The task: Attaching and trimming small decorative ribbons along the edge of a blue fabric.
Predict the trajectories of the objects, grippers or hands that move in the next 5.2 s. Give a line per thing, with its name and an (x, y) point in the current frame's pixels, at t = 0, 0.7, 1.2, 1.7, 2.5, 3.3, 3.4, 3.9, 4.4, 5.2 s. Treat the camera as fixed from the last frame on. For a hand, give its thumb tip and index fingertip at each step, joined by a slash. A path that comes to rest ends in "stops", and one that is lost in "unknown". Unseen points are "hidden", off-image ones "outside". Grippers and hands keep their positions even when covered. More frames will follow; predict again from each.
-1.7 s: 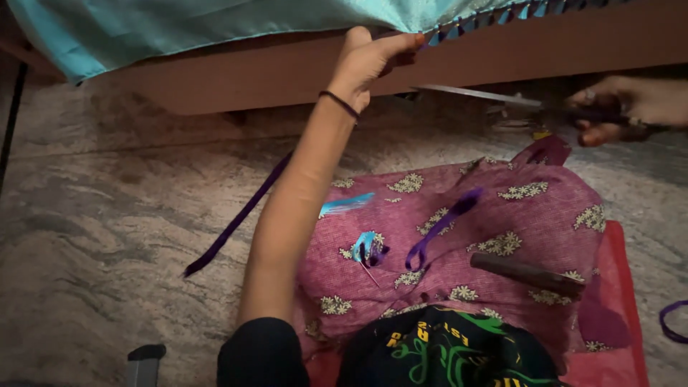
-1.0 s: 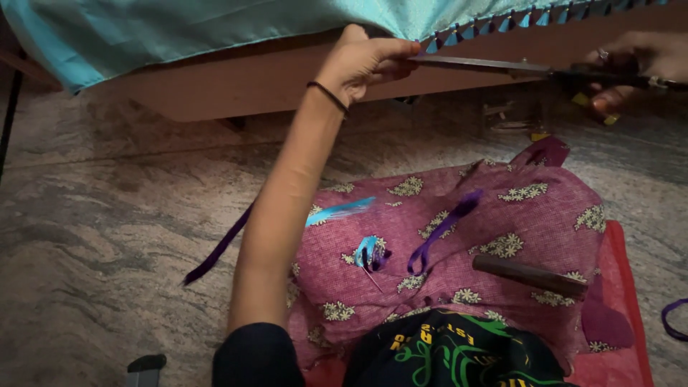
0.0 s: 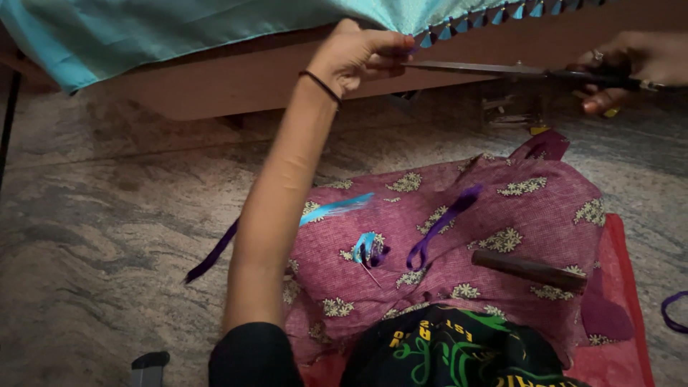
large metal scissors with black handles: (537, 73) (534, 63) (537, 69) (533, 68) (537, 74) (535, 94) (558, 128) (461, 271) (437, 255) (437, 255)
left hand: (407, 39)/(404, 40) (409, 40)/(405, 39) (411, 37)/(407, 37) (413, 37)/(407, 38) (414, 39)/(409, 40) (407, 41)/(405, 51) (408, 43)/(404, 60) (406, 45)/(411, 54) (404, 59)/(406, 55) (396, 61)/(392, 59)
right hand: (589, 108)/(594, 91) (580, 103)/(590, 89) (579, 110)/(581, 90) (577, 106)/(590, 90) (579, 112)/(589, 96) (568, 135)/(564, 119) (555, 158)/(542, 141) (496, 297)/(479, 282) (421, 90)/(422, 77) (410, 41)/(400, 53)

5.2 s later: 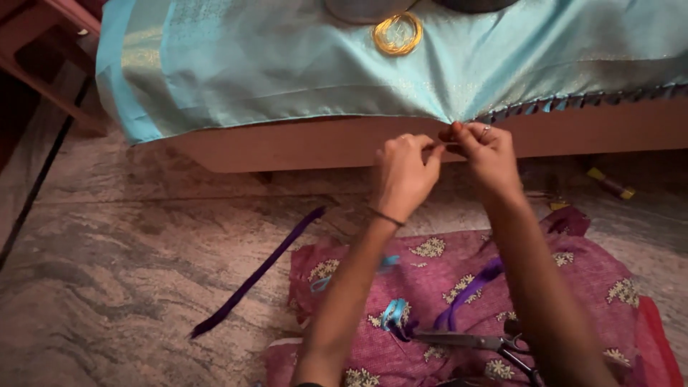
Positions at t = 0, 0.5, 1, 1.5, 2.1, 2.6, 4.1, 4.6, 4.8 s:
large metal scissors with black handles: (492, 343) (492, 343) (492, 343) (492, 343) (492, 343) (492, 343) (560, 167) stops
left hand: (446, 144)/(441, 141) (527, 134)/(504, 127) (459, 128)/(454, 119) (466, 140)/(463, 123) (464, 146)/(466, 126) (468, 125)/(467, 128) (470, 62)/(478, 59) (478, 63)/(484, 59) (477, 65)/(481, 61)
right hand: (456, 126)/(445, 134) (460, 131)/(463, 119) (474, 124)/(465, 134) (475, 131)/(465, 139) (475, 141)/(465, 149) (491, 313)/(495, 313) (525, 224)/(558, 228) (523, 215)/(554, 221) (529, 212)/(553, 218)

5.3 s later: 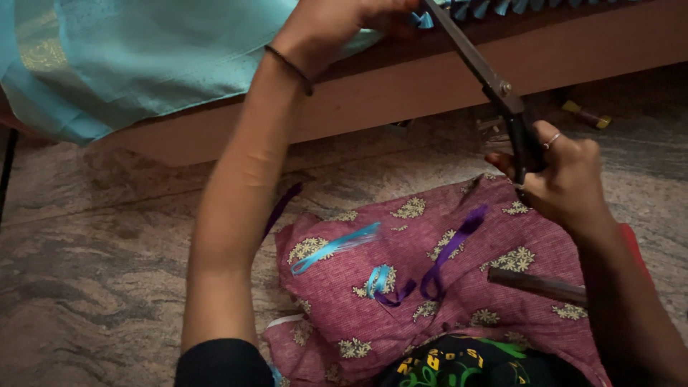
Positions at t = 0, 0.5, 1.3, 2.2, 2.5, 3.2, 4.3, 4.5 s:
large metal scissors with black handles: (511, 100) (517, 105) (511, 100) (512, 100) (521, 99) (453, 304) (455, 315) (455, 315)
left hand: outside (401, 1)/outside (405, 8)/(411, 9) (403, 14)/(408, 11) (406, 46)/(412, 41) (381, 98)/(382, 84) (375, 83)/(375, 85) (376, 83)/(377, 86)
right hand: (493, 158)/(516, 157) (491, 166)/(523, 165) (499, 156)/(526, 160) (502, 155)/(529, 155) (506, 159)/(533, 161) (474, 327)/(481, 312) (404, 154)/(399, 138) (411, 75)/(407, 77)

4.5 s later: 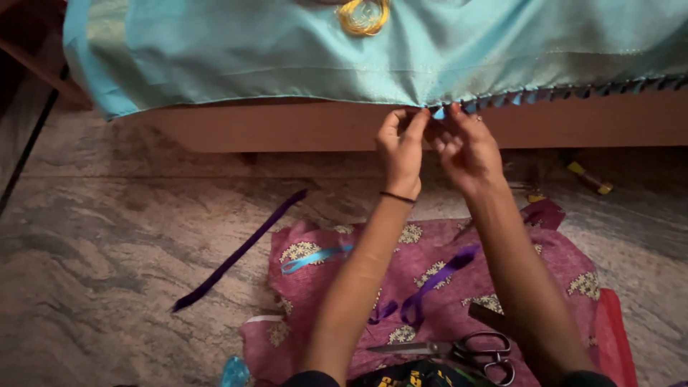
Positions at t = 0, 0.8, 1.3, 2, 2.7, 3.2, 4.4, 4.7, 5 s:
looped purple thread bundle with needle: (434, 281) (434, 281) (434, 281) (434, 281) (434, 281) (464, 267) (470, 208) (437, 173) (426, 176)
left hand: (423, 111)/(422, 114) (437, 109)/(435, 111) (440, 108)/(439, 101) (425, 104)/(430, 102) (414, 110)/(439, 100) (377, 179)/(380, 174) unknown
right hand: (457, 110)/(452, 111) (460, 113)/(467, 111) (508, 98)/(501, 102) (544, 104)/(540, 108) (521, 174)/(523, 170) (452, 321)/(441, 315) (477, 181)/(476, 170) (441, 150)/(440, 142) (442, 138)/(441, 134)

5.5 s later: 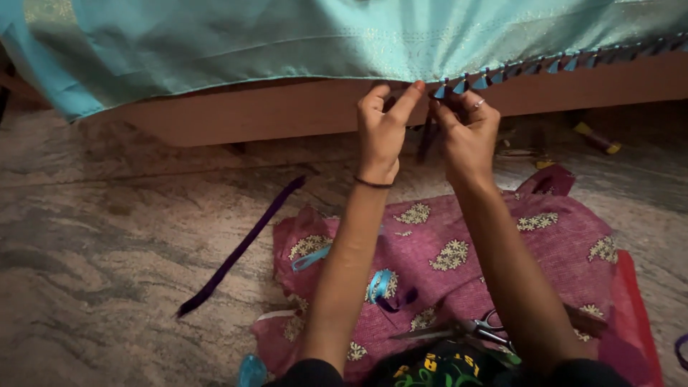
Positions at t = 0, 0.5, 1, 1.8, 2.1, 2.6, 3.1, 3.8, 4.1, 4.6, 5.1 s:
looped purple thread bundle with needle: (428, 134) (438, 140) (420, 150) (425, 147) (428, 151) (425, 129) (432, 128) (442, 122) (434, 117) (435, 106) (433, 102)
left hand: (419, 85)/(414, 99) (423, 84)/(423, 93) (415, 82)/(405, 105) (426, 82)/(423, 103) (427, 85)/(427, 98) (430, 50)/(438, 74) (427, 53)/(440, 65) (434, 78)/(429, 56) (448, 66)/(450, 55) (436, 67)/(450, 60) (434, 73)/(449, 68)
right hand: (435, 102)/(435, 95) (438, 102)/(437, 99) (431, 109)/(434, 105) (433, 107)/(447, 98) (439, 89)/(455, 67) (431, 79)/(429, 74) (433, 83)/(430, 82) (451, 75)/(454, 71) (460, 38)/(457, 37) (456, 33)/(457, 28) (458, 30)/(458, 27)

